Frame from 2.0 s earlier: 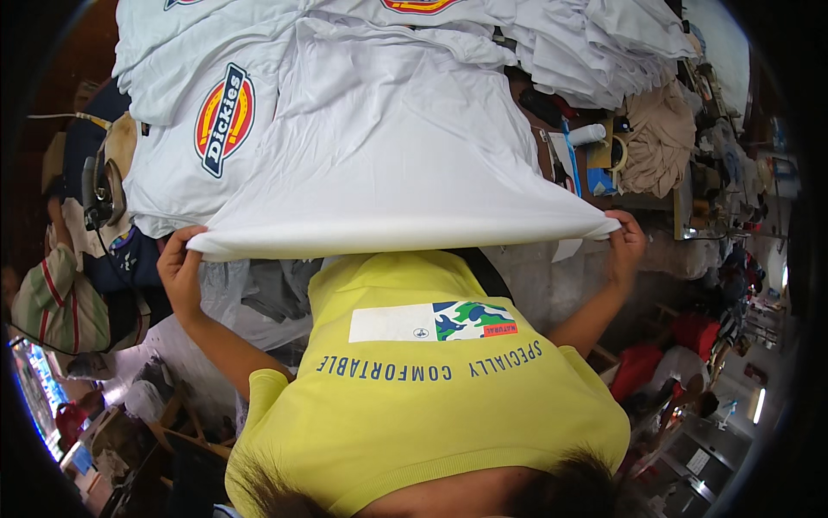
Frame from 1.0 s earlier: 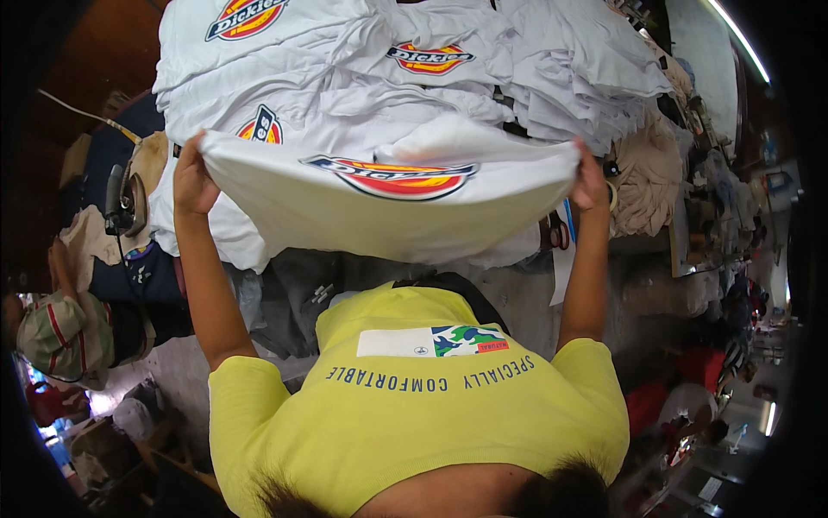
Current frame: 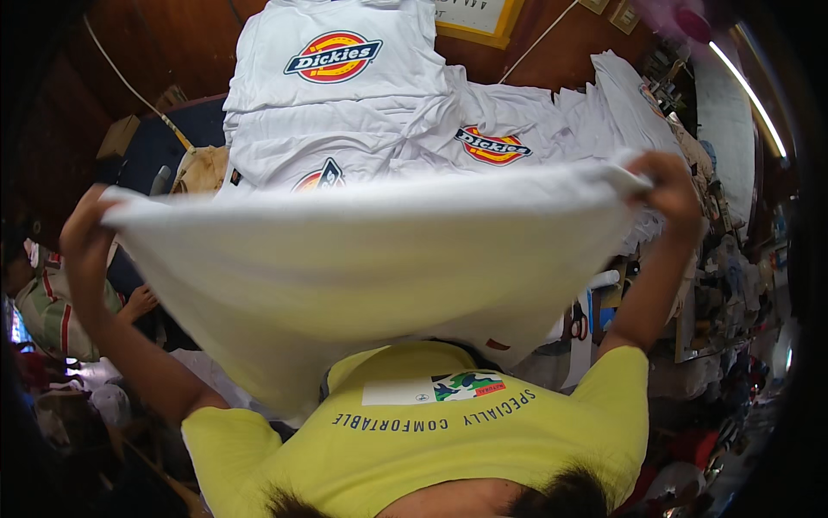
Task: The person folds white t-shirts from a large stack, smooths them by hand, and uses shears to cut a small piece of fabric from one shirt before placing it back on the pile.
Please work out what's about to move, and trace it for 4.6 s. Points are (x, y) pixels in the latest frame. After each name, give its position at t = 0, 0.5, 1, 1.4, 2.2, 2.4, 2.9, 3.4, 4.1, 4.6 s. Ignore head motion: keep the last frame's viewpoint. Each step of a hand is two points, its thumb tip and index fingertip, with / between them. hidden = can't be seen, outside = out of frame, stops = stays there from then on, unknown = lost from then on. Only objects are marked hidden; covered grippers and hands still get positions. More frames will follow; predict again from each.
white Dickies t-shirt: (375, 259) (220, 13) (420, 155) stops
white Dickies t-shirt: (460, 249) (460, 249) (460, 249) (479, 266) (531, 309) (563, 315) (479, 270) (458, 262) (473, 268) (477, 252)
right hand: (629, 196)/(624, 158) outside (508, 203)/(509, 195) (549, 297)/(562, 293) (630, 304)/(631, 300) (667, 285)/(664, 276) (558, 234)/(568, 222) (534, 320)/(544, 316) (536, 328)/(540, 323) (552, 300)/(550, 292)

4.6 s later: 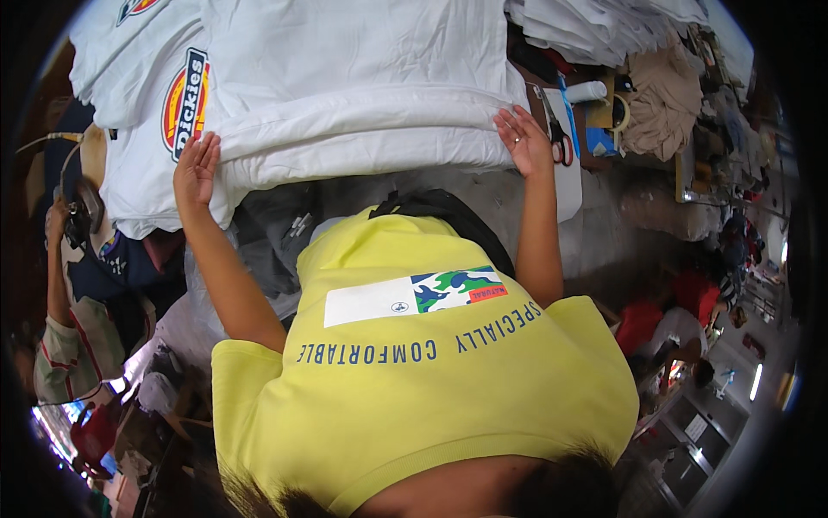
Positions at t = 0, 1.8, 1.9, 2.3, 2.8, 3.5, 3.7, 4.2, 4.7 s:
white Dickies t-shirt: (360, 71) (372, 45) (376, 45) (353, 44) (349, 44) stops
black-handled shears: (556, 133) (556, 133) (556, 133) (556, 133) (551, 122) (459, 124) (438, 129) (420, 122) (426, 126)
left hand: (197, 144)/(196, 136) (361, 63)/(359, 58) (348, 51)/(347, 46) (277, 70)/(267, 65) (337, 100)/(320, 104) (354, 96)/(346, 86) (377, 106)/(371, 98) (383, 118)/(380, 96) (378, 109)/(371, 91)
right hand: (519, 119)/(516, 109) (474, 126)/(470, 120) (473, 132)/(468, 126) (499, 133)/(495, 124) (555, 142)/(563, 125) (465, 151)/(465, 121) (438, 164)/(449, 128) (423, 162)/(432, 121) (430, 163)/(437, 125)

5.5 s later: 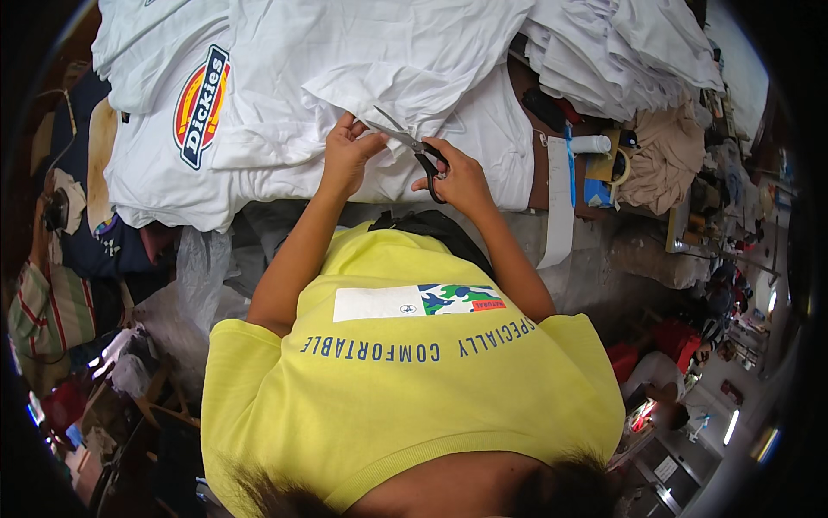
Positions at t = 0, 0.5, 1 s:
left hand: (385, 136)/(375, 108) (378, 128)/(369, 104) (373, 123)/(361, 101)

